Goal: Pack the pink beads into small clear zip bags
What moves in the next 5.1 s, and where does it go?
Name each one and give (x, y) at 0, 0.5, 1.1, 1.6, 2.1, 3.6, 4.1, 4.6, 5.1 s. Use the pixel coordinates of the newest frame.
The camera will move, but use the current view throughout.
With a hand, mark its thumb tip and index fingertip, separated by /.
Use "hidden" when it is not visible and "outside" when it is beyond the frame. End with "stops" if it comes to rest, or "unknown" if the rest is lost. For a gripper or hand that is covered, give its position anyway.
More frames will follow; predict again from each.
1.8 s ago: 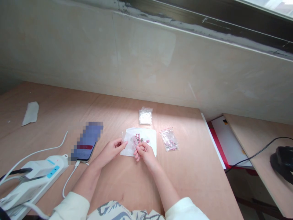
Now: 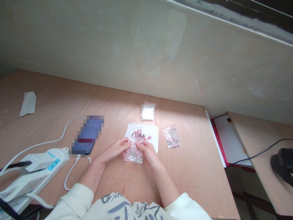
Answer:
small clear zip bag: (134, 151) (135, 151) (137, 146) (137, 150) (133, 145) (149, 111) stops
small clear zip bag: (172, 136) (172, 136) (172, 136) (172, 136) (172, 136) (172, 142) (143, 148) (137, 140) (138, 139)
left hand: (135, 142)/(134, 146) (135, 138)/(135, 144) (138, 137)/(135, 143) (139, 138)/(137, 146) (135, 131)/(132, 139) (125, 135)/(126, 136) (135, 151)/(136, 152) (137, 144)/(132, 148) (136, 142)/(133, 146)
right hand: (136, 143)/(136, 144) (139, 139)/(136, 140) (144, 137)/(144, 140) (143, 138)/(145, 144) (144, 135)/(143, 141) (181, 140)/(177, 138) (148, 141)/(144, 141) (136, 140)/(138, 145) (136, 141)/(135, 140)

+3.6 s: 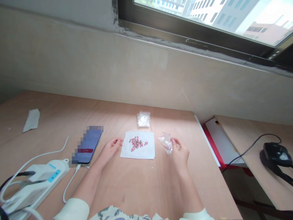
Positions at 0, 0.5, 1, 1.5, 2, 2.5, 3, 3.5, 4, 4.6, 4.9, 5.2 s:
small clear zip bag: (166, 143) (139, 149) (134, 142) (135, 142) (130, 148) (125, 149) (128, 146) (131, 145) (134, 152) (133, 154) (133, 155) (136, 151)
left hand: (123, 140)/(124, 141) (132, 151)/(134, 152) (134, 145)/(130, 150) (133, 145)/(130, 148) (124, 147)/(123, 153) (119, 147)/(118, 153) (124, 141)/(122, 149) (124, 155)/(125, 158) (134, 140)/(134, 145) (129, 144)/(129, 148) (134, 143)/(132, 149) (133, 140)/(133, 147)
right hand: (172, 140)/(169, 139) (143, 142)/(141, 143) (133, 141)/(135, 147) (133, 145)/(133, 143) (134, 144)/(136, 144) (132, 148)/(135, 150) (134, 146)/(134, 147) (143, 141)/(142, 142) (143, 141)/(143, 143) (137, 145)/(137, 148) (136, 145)/(136, 147) (138, 142)/(140, 145)

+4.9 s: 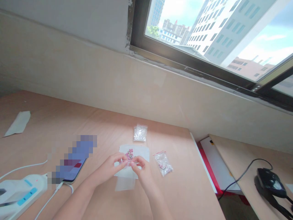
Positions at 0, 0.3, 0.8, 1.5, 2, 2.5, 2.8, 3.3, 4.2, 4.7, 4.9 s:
small clear zip bag: (127, 175) (129, 171) (141, 134) stops
small clear zip bag: (163, 163) (163, 163) (163, 163) (161, 158) (137, 163) (127, 167) (127, 166) (127, 164) (118, 164) (122, 162) (123, 160)
left hand: (129, 161)/(127, 168) (129, 158)/(127, 165) (119, 147)/(120, 151) (116, 151)/(117, 155) (135, 164)/(131, 172) (127, 170)/(119, 177) (123, 162)/(117, 169) (116, 161)/(114, 170) (112, 158)/(107, 167) (118, 155)/(112, 165) (120, 157)/(113, 166)
right hand: (131, 163)/(130, 166) (133, 160)/(135, 163) (142, 139)/(142, 141) (161, 164)/(159, 163) (137, 170)/(132, 169) (128, 168)/(130, 175) (129, 168)/(129, 172) (125, 160)/(123, 160) (128, 163)/(129, 166) (131, 163)/(131, 166) (130, 163)/(130, 165)

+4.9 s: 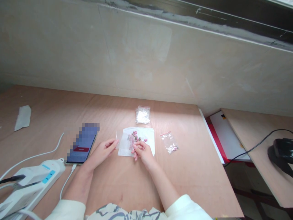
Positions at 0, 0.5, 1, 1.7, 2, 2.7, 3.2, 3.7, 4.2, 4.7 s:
small clear zip bag: (126, 143) (129, 140) (131, 154) (132, 152) (132, 152) (137, 138) (143, 115) stops
small clear zip bag: (169, 142) (169, 142) (169, 142) (169, 142) (169, 142) (169, 142) (169, 142) (166, 139) (161, 142) (127, 150)
left hand: (121, 141)/(116, 149) (120, 155)/(122, 154) (129, 143)/(128, 147) (129, 140)/(129, 144) (133, 139)/(131, 146) (122, 131)/(125, 132) (118, 137)/(119, 140) (120, 141)/(120, 147) (124, 149)/(122, 157) (126, 152)/(122, 158)
right hand: (133, 145)/(134, 146) (138, 140)/(138, 142) (139, 147)/(140, 149) (136, 142)/(137, 144) (134, 140)/(134, 141) (139, 130)/(140, 135) (160, 134)/(164, 130) (166, 142)/(163, 141) (163, 146)/(160, 146) (132, 157)/(129, 155)

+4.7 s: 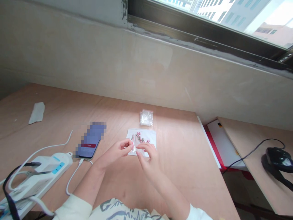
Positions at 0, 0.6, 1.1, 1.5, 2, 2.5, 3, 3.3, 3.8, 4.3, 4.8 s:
small clear zip bag: (135, 145) (134, 140) (135, 138) (136, 143) (127, 145) (130, 143) (132, 142) (132, 141) (142, 142) (144, 145) (152, 148)
left hand: (136, 145)/(131, 150) (135, 140)/(131, 147) (132, 139)/(128, 144) (125, 138)/(127, 142) (120, 142)/(117, 148) (124, 137)/(121, 143) (128, 136)/(123, 144) (130, 136)/(126, 143) (122, 144)/(122, 139) (112, 152)/(112, 153) (144, 135)/(145, 136)
right hand: (139, 151)/(137, 149) (135, 138)/(137, 145) (135, 140)/(136, 143) (136, 139)/(132, 139) (135, 144)/(137, 147) (137, 143)/(139, 145) (139, 142)/(139, 144) (140, 143)/(138, 144) (154, 138)/(152, 138) (154, 141)/(153, 141) (160, 140)/(157, 142)

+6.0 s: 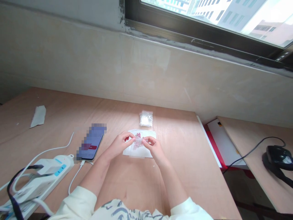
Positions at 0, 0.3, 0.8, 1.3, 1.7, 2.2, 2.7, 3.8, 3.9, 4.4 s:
small clear zip bag: (137, 147) (139, 152) (136, 150) (146, 117) stops
left hand: (135, 138)/(135, 141) (140, 141)/(138, 148) (137, 135)/(135, 140) (122, 132)/(123, 137) (122, 134)/(122, 139) (125, 149)/(124, 152) stops
right hand: (143, 140)/(143, 142) (141, 141)/(142, 144) (142, 140)/(142, 141) (148, 116)/(150, 118) (159, 143)/(159, 148) (159, 148)/(159, 153) stops

